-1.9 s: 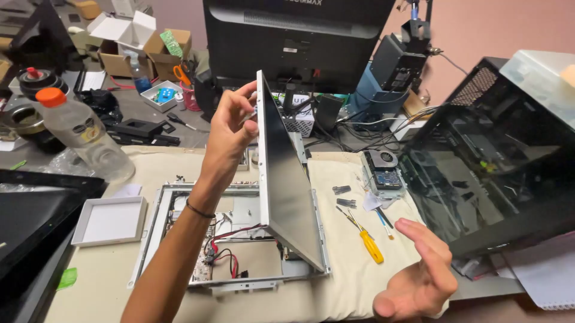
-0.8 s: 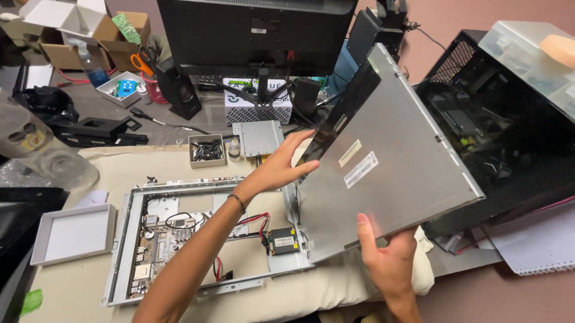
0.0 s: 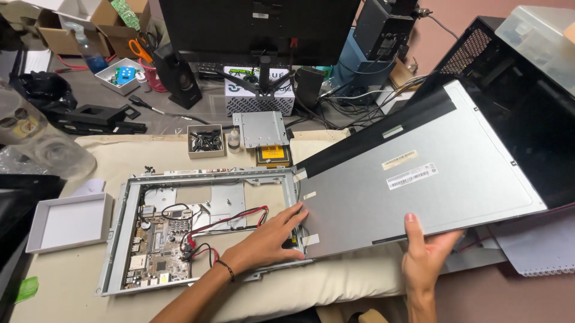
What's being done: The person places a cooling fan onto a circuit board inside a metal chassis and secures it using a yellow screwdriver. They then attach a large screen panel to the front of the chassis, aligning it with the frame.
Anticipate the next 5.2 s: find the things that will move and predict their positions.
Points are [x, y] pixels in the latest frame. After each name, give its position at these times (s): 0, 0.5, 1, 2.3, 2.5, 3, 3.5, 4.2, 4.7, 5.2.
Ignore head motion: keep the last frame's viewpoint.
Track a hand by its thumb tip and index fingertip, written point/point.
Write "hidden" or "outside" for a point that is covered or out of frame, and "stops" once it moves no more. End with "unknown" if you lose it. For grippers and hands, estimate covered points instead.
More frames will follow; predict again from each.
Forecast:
large screen panel: [418, 175] [420, 181] [423, 172] [437, 156] [443, 153] [491, 170] [507, 171] [496, 176] [409, 202] [409, 202]
left hand: [304, 258]/[306, 212] [301, 259]/[307, 214] [303, 256]/[312, 212] [299, 252]/[301, 237] [299, 252]/[301, 237] [299, 254]/[301, 239] [300, 252]/[302, 239] [300, 251]/[301, 238] [300, 251]/[303, 238] [262, 244]/[264, 232]
right hand: [411, 217]/[455, 200] [417, 217]/[464, 203] [439, 212]/[467, 204] [450, 199]/[458, 202] [456, 194]/[460, 201] [548, 218]/[545, 216] [558, 219]/outside [528, 213]/[552, 208] [483, 237]/[493, 240] [356, 142]/[384, 127]

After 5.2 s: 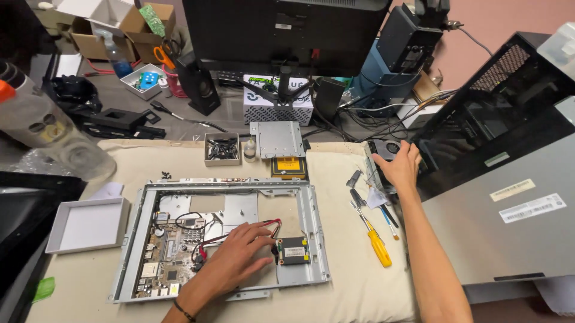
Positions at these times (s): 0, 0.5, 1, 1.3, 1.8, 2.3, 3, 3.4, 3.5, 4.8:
silver cooling fan: [388, 148] [375, 135] [246, 230] [217, 278] [243, 289] [265, 224] [220, 217] [217, 217] [216, 218] [215, 224]
red and black cable: [256, 225] [256, 225] [256, 225] [256, 225] [256, 225] [256, 225] [256, 225] [256, 225] [256, 225] [237, 242]
left hand: [271, 259]/[274, 246] [232, 267]/[236, 251] [206, 277]/[207, 262] [220, 295]/[216, 266] [238, 297]/[244, 280] [163, 231]/[178, 224] [164, 208]/[150, 201] [201, 245]/[194, 225] [202, 246]/[192, 218] [211, 251]/[202, 239]
right hand: [374, 156]/[404, 142] [369, 144]/[389, 136] [254, 258]/[268, 221] [215, 321]/[233, 270] [253, 307]/[245, 277] [265, 247]/[267, 203] [223, 238]/[221, 202] [220, 241]/[219, 200] [221, 243]/[218, 202] [228, 236]/[218, 207]

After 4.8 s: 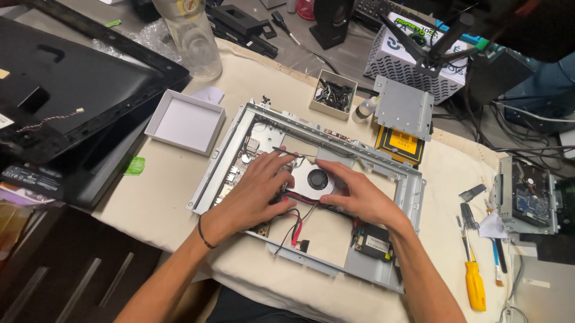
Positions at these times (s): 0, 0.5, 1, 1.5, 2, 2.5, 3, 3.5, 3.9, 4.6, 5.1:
red and black cable: [310, 202] [316, 202] [321, 207] [328, 207] [329, 209] [327, 208] stops
left hand: [295, 205]/[290, 189] [293, 200]/[283, 194] [308, 213]/[299, 204] [310, 204]/[305, 202] [316, 202]/[305, 203] [311, 202]/[304, 194] [305, 208]/[299, 206] [301, 210]/[300, 207] [294, 199]/[294, 191] stops
right hand: [319, 198]/[316, 161] [327, 197]/[320, 164] [323, 202]/[318, 169] [324, 200]/[319, 168] [319, 200]/[318, 166] [324, 200]/[319, 168] [324, 200]/[320, 170] stops

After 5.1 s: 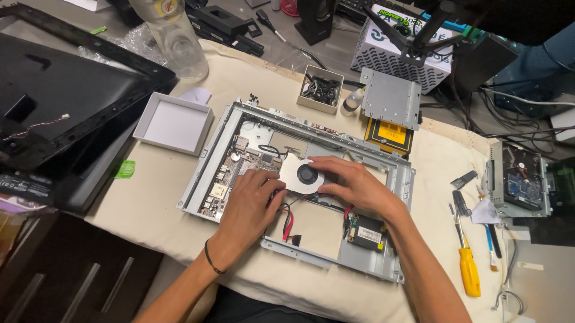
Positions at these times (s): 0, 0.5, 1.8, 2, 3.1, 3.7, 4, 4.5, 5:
left hand: [282, 193]/[283, 190] [283, 193]/[283, 189] [285, 193]/[285, 190] [304, 210]/[304, 195] [299, 202]/[312, 194] [302, 204]/[317, 194] [301, 204]/[318, 194] [302, 204]/[314, 193] [266, 193]/[267, 186]
right hand: [318, 190]/[308, 166] [318, 190]/[310, 165] [318, 190]/[309, 164] [318, 190]/[310, 165] [330, 195]/[329, 199] [330, 203]/[318, 203] [335, 200]/[323, 197] [334, 196]/[321, 185] [339, 188]/[333, 181]

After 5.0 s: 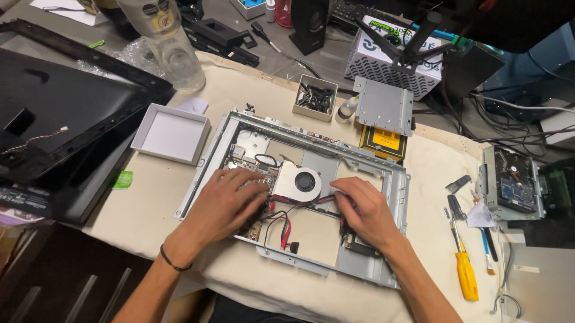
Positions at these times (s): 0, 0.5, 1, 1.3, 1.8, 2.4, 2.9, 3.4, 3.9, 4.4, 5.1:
yellow screwdriver: [464, 264] [464, 264] [468, 260] [472, 268] [401, 175] [391, 178] [309, 129] [271, 101] [267, 103] [289, 124] [343, 203]
metal chassis with circuit board: [298, 197] [298, 197] [298, 197] [298, 197] [301, 200] [292, 226] [297, 221] stops
red and black cable: [322, 200] [317, 226] stops
small black screw: hidden hidden hidden hidden hidden hidden hidden hidden hidden [243, 131] [275, 199]
left hand: [264, 200]/[266, 193] [254, 170]/[255, 158] [251, 188]/[253, 177] [257, 193]/[258, 183] [270, 254]/[243, 242] [260, 288]/[240, 267] [243, 183]/[232, 149] [243, 181]/[231, 153] [244, 181]/[233, 159] [235, 172]/[233, 153] [270, 204]/[273, 195]
right hand: [337, 194]/[331, 187] [366, 189]/[357, 186] [460, 257]/[474, 252] [462, 272]/[483, 272] [403, 180]/[399, 162] [391, 184]/[389, 178] [307, 138]/[315, 121] [272, 105]/[282, 97] [269, 109]/[278, 99] [300, 121]/[299, 120] [351, 200]/[346, 195]

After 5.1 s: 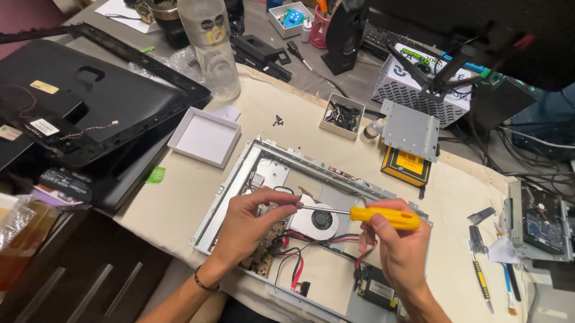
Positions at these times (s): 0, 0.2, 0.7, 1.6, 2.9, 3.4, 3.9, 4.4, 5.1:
yellow screwdriver: [368, 215] [370, 219] [372, 229] [355, 192] [334, 188] [332, 188] [331, 185] [332, 182] [330, 188]
left hand: [295, 210]/[298, 202] [297, 213]/[298, 207] [299, 216]/[303, 213] [311, 246]/[306, 227] stops
right hand: [374, 215]/[369, 210] [376, 219]/[369, 214] [373, 233]/[371, 220] [346, 189]/[352, 184] [328, 194]/[320, 163] [332, 196]/[319, 164] [325, 192]/[316, 166] [327, 187]/[321, 171] [320, 192]/[326, 175]

